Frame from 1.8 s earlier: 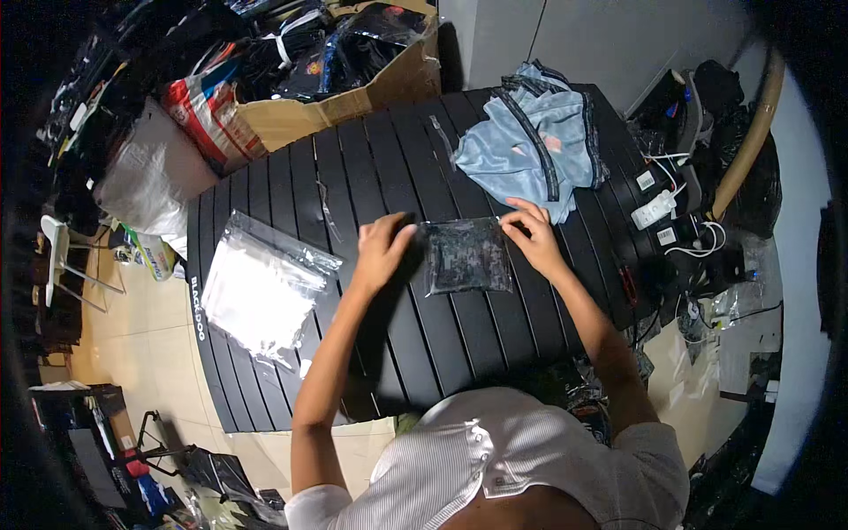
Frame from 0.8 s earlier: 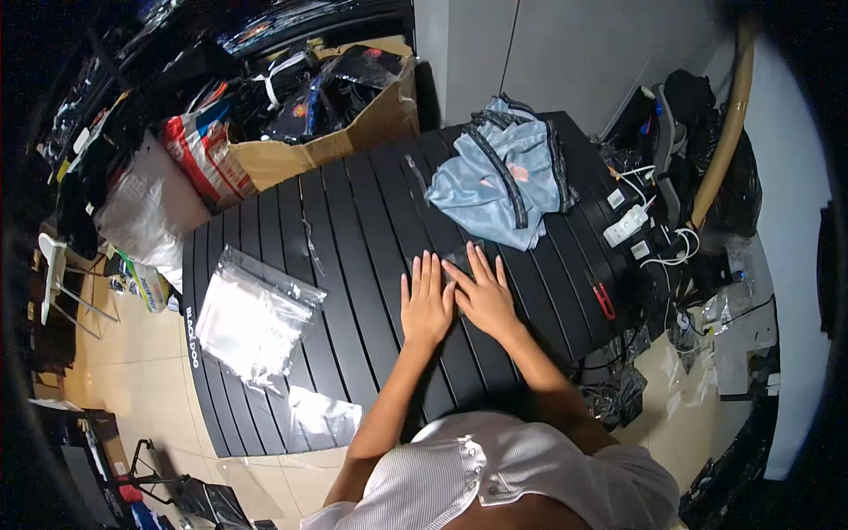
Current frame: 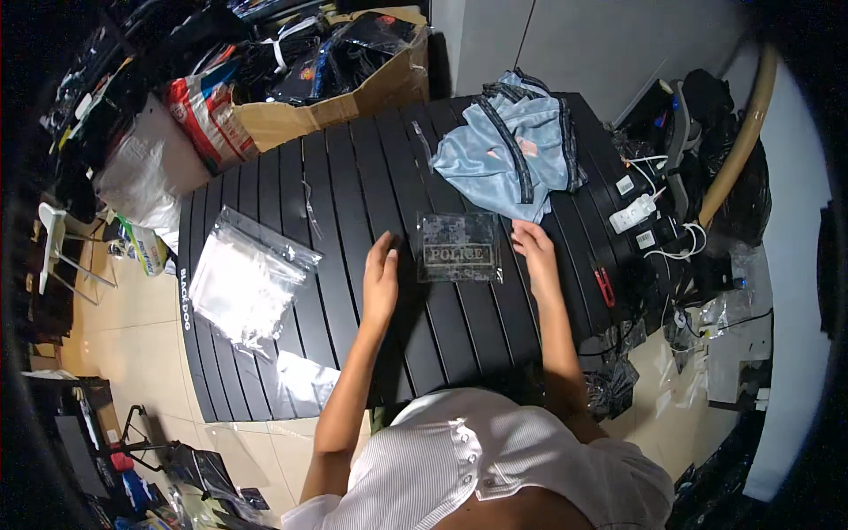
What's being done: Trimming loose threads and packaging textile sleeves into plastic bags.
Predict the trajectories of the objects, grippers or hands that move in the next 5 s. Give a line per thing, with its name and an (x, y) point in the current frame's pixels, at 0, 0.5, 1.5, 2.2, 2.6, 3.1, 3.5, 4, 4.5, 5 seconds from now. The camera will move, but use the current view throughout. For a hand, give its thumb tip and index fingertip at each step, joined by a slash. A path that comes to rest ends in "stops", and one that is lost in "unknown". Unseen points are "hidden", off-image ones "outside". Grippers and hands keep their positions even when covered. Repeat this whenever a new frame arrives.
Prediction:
dark sleeve in clear plastic bag: (458, 248) (455, 265) (676, 369) (628, 390) hidden hidden hidden hidden hidden hidden
light blue sleeve with black cuffs: (489, 166) (489, 166) (489, 166) (489, 166) (489, 166) (495, 154) (466, 221) (464, 242) (440, 271) (381, 436)
left hand: (394, 251)/(389, 234) (425, 265)/(415, 264) (650, 315)/(650, 303) (594, 328)/(600, 329) (516, 230)/(517, 207) (430, 193)/(456, 192) (402, 248)/(401, 235) (429, 292)/(423, 288) (376, 387)/(369, 398) (291, 478)/(294, 478)
right hand: (516, 230)/(512, 221) (482, 250)/(490, 252) (680, 396)/(681, 382) (625, 395)/(619, 393) (612, 240)/(611, 235) (471, 200)/(481, 202) (433, 323)/(428, 311) (483, 197)/(473, 182) (478, 188)/(469, 175) (478, 175)/(473, 161)

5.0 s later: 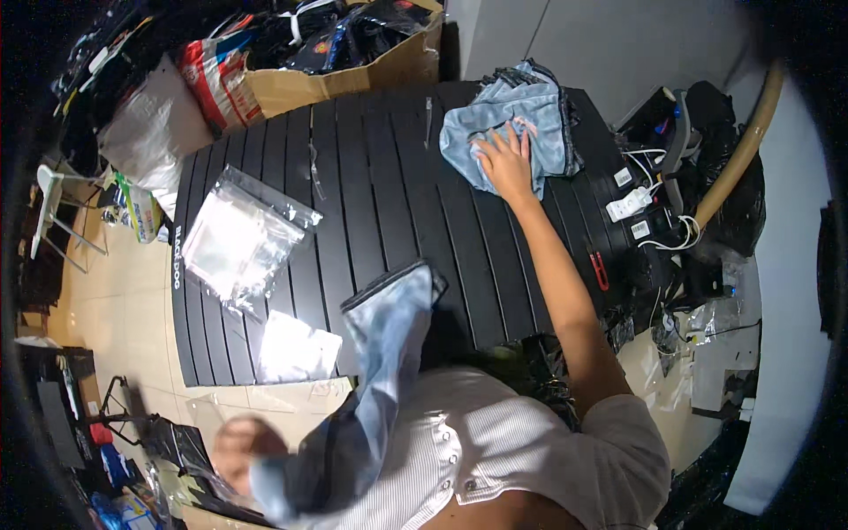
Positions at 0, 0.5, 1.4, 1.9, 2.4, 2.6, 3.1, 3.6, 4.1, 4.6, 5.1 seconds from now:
light blue sleeve with black cuffs: (371, 397) (344, 422) (440, 270) (438, 275) (431, 277) (433, 279) (451, 271) (459, 268) (462, 262) (465, 257) (463, 255)
red thread snips: (598, 268) (598, 268) (598, 268) (598, 268) (598, 268) (598, 268) (598, 268) (594, 262) (574, 225) (433, 309) (431, 318)
left hand: (271, 437)/(274, 438) (179, 399)/(216, 425) (331, 275)/(315, 268) (340, 291)/(313, 251) (350, 315)/(305, 254) (357, 331)/(303, 255) (383, 325)/(369, 273) (395, 309)/(384, 262) (409, 324)/(392, 266) (410, 302)/(389, 253) (412, 312)/(391, 259)
right hand: (483, 153)/(479, 140) (428, 295)/(423, 281) (538, 218)/(549, 228) (591, 270)/(602, 262) (604, 268)/(617, 260) (578, 252)/(589, 243) (601, 280)/(617, 266) (601, 279)/(609, 278) (579, 246)/(574, 247) (457, 336)/(444, 343) (453, 344)/(440, 345)

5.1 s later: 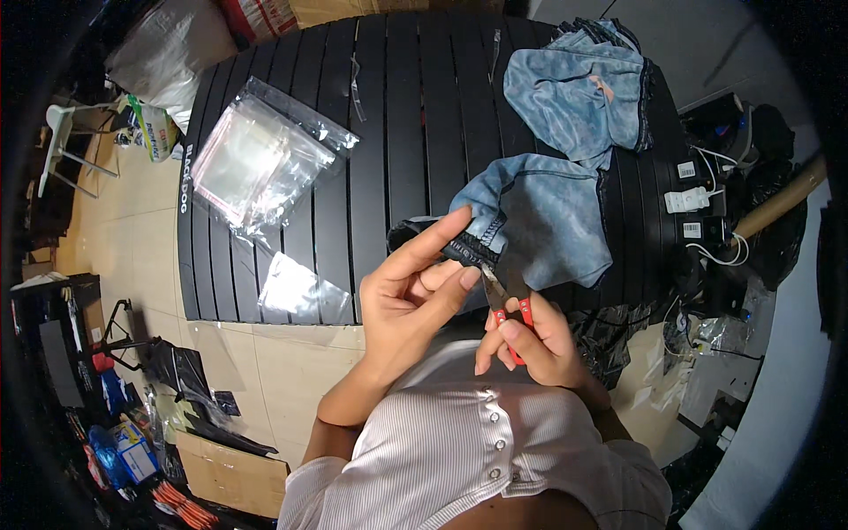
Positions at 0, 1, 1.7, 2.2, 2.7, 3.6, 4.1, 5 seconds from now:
light blue sleeve with black cuffs: (533, 219) (536, 213) (541, 216) (542, 217) (546, 218) (545, 216) (541, 218) (522, 202)
red thread snips: (509, 311) (531, 283) (537, 286) (542, 298) (528, 295) (532, 285) (580, 304) (554, 263)
left hand: (467, 282)/(452, 212) (476, 267)/(459, 206) (475, 270)/(453, 205) (472, 275)/(451, 211) (475, 280)/(458, 217) (481, 275)/(467, 213) (466, 257)/(480, 223) (472, 250)/(491, 213)
right hand: (504, 324)/(487, 320) (500, 285)/(529, 250) (502, 285)/(531, 251) (505, 292)/(536, 259) (496, 289)/(525, 257) (503, 280)/(527, 251) (537, 306)/(562, 266) (542, 284)/(565, 241)

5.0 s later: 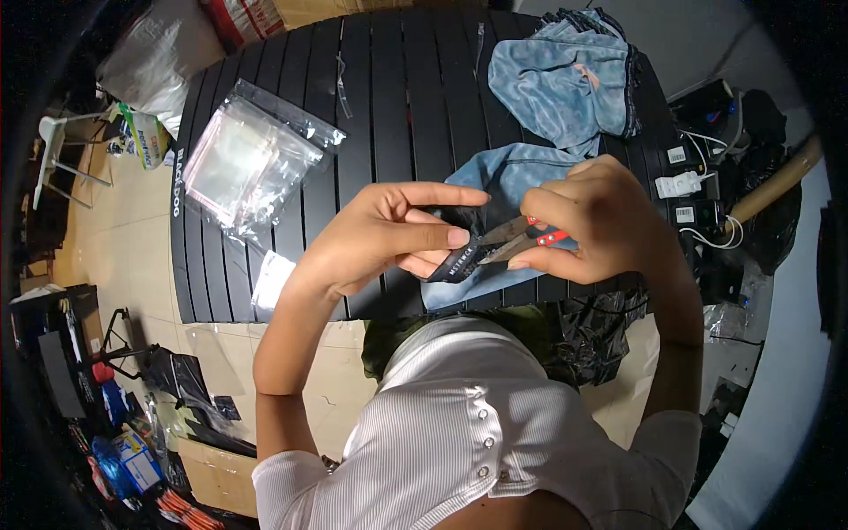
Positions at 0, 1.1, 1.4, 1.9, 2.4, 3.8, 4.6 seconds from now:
light blue sleeve with black cuffs: (506, 185) (511, 189) (515, 199) (507, 192) (525, 199) stops
red thread snips: (533, 235) (522, 256) (567, 224) (550, 242) (526, 273) (542, 274) (528, 274)
left hand: (457, 235)/(476, 199) (477, 254)/(499, 227) (474, 249)/(496, 222) (453, 235)/(449, 200) (459, 278)/(455, 189) (472, 253)/(444, 180) (482, 276)/(437, 182)
right hand: (530, 269)/(551, 224) (526, 279)/(552, 241) (555, 262)/(574, 220) (499, 250)/(538, 241) (494, 277)/(519, 259) (513, 279)/(542, 259) (502, 293)/(544, 278)

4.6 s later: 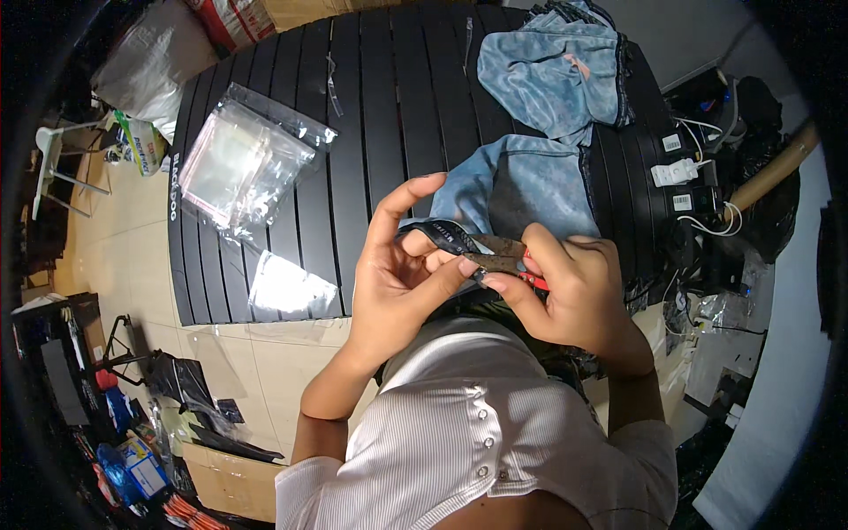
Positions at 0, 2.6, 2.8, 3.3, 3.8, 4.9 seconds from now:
light blue sleeve with black cuffs: (517, 189) (478, 209) (482, 207) (471, 210) (471, 205) (457, 214)
red thread snips: (519, 262) hidden (760, 424) (604, 162) (618, 140) (553, 233)
left hand: (471, 265)/(423, 173) (328, 215)/(329, 187) (334, 217)/(320, 196) (422, 162)/(418, 136) (472, 137)/(474, 115) (439, 260)/(429, 198)

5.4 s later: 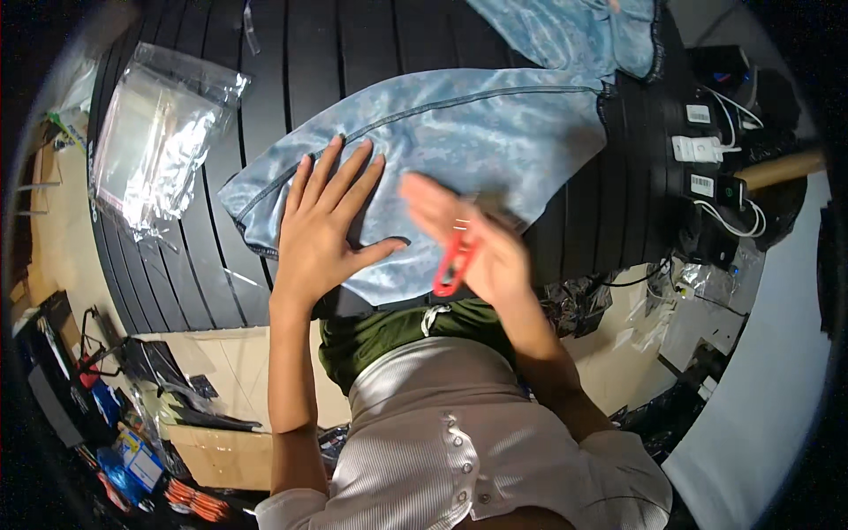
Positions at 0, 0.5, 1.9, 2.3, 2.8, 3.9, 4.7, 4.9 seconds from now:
light blue sleeve with black cuffs: (424, 162) (423, 206) (503, 315) (777, 397) (412, 262) (509, 206) (551, 231) (552, 229)
red thread snips: (461, 249) (507, 205) (650, 271) (668, 252) (684, 232) (454, 278) stops
left hand: (395, 242)/(377, 160) (423, 286)/(383, 218) (592, 266)/(587, 232) unknown
right hand: (501, 203)/(466, 201) (533, 184)/(496, 165) (607, 282)/(622, 259) (562, 337)/(611, 330) (645, 224)/(654, 209) (411, 295)/(446, 266) (426, 306)/(477, 280) (425, 310)/(478, 284)

